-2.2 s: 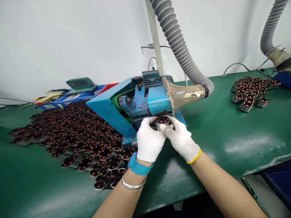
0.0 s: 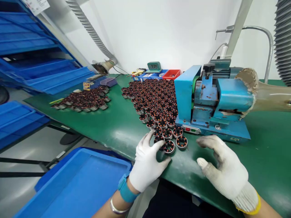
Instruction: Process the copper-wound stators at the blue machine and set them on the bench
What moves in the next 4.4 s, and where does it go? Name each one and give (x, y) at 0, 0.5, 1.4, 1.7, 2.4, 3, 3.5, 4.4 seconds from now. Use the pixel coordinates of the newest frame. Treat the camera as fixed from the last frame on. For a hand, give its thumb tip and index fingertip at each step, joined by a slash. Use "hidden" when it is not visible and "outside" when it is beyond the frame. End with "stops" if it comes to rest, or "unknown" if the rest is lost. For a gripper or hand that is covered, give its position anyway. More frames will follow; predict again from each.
copper-wound stator: (168, 148) (200, 148) (228, 129) (230, 121) (222, 130) (223, 128) (225, 126) (230, 122)
left hand: (165, 154)/(164, 142) (196, 154)/(201, 148) (233, 137)/(219, 121) (229, 127)/(220, 115) (226, 136)/(215, 119) (230, 136)/(217, 117) (234, 134)/(222, 119) (237, 131)/(226, 117)
right hand: (199, 158)/(198, 144) (196, 156)/(194, 135) (219, 135)/(221, 123) (221, 125)/(223, 117) (222, 140)/(224, 132) (221, 136)/(226, 124) (222, 128)/(223, 118) (229, 125)/(227, 117)

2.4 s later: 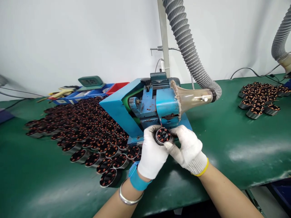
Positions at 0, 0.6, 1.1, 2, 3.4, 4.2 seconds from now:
copper-wound stator: (163, 136) (166, 133) (168, 131) (171, 126) (164, 139) (167, 128)
left hand: (171, 138)/(160, 127) (173, 137)/(163, 124) (177, 133)/(167, 124) (178, 130)/(169, 122) (173, 142)/(161, 133) (176, 131)/(170, 121)
right hand: (165, 145)/(168, 136) (165, 141)/(170, 128) (166, 133)/(167, 123) (169, 129)/(170, 121) (164, 148)/(164, 130) (171, 127)/(170, 119)

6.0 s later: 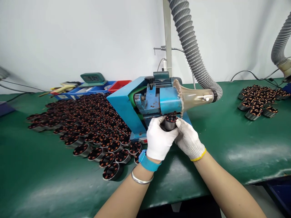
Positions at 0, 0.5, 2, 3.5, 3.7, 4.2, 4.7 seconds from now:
copper-wound stator: (170, 122) (169, 122) outside hidden hidden hidden hidden
copper-wound stator: (112, 171) (112, 171) (112, 171) (172, 122) (172, 122) (170, 132) (163, 130)
left hand: (177, 125)/(167, 118) (178, 125)/(168, 118) (43, 176)/(17, 181) (179, 128)/(173, 118) (179, 128)/(174, 118) (178, 141)/(167, 125) (172, 133)/(160, 124)
right hand: (176, 119)/(170, 118) (177, 120)/(173, 117) (171, 137)/(171, 133) (170, 124)/(170, 117) (170, 123)/(171, 117) (169, 140)/(169, 122) (183, 123)/(182, 122)

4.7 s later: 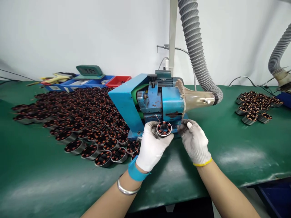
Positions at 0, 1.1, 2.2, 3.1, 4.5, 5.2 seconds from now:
copper-wound stator: (163, 130) (175, 125) (176, 124) (173, 133) (176, 128) (176, 121)
left hand: (173, 134)/(161, 124) (177, 130)/(171, 119) (178, 130)/(173, 119) (174, 137)/(170, 126) (174, 132)/(169, 122) (175, 124)/(166, 121)
right hand: (185, 124)/(184, 123) (169, 126)/(171, 119) (171, 125)/(172, 119) (177, 125)/(174, 126) (168, 131)/(170, 121) (172, 122)/(170, 120)

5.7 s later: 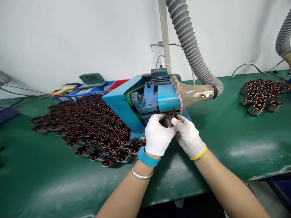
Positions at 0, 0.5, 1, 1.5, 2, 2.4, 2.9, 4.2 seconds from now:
copper-wound stator: (170, 119) (113, 168) outside outside outside outside outside hidden
copper-wound stator: (110, 160) (110, 160) (110, 160) (109, 173) (145, 161) (144, 164) (144, 163) (169, 119)
left hand: (174, 122)/(166, 118) (135, 168)/(129, 151) (61, 176)/(38, 172) (113, 176)/(112, 175) (149, 167)/(151, 162) (146, 171)/(148, 171) (146, 171)/(147, 170) (178, 120)/(171, 116)
right hand: (172, 119)/(171, 116) (162, 152)/(165, 133) (167, 136)/(170, 129) (152, 167)/(150, 153) (154, 163)/(147, 162) (163, 151)/(153, 138) (160, 155)/(155, 146) (171, 127)/(172, 115)

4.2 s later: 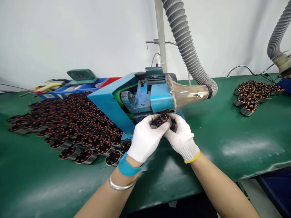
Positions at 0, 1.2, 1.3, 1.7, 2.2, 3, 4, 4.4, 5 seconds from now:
copper-wound stator: (162, 120) (154, 134) (156, 136) (159, 138) (164, 123) (164, 139) (158, 136) (161, 129) (164, 121)
left hand: (171, 121)/(165, 116) (163, 140)/(157, 125) (163, 140)/(156, 126) (166, 142)/(158, 126) (174, 127)/(163, 117) (170, 140)/(162, 131) (168, 135)/(155, 128) (169, 132)/(160, 121) (171, 124)/(164, 116)
right hand: (164, 128)/(165, 115) (157, 142)/(154, 125) (162, 136)/(158, 127) (176, 118)/(173, 121) (164, 127)/(166, 117) (166, 133)/(165, 127) (184, 117)/(182, 121) (159, 133)/(163, 122) (166, 121)/(163, 116)

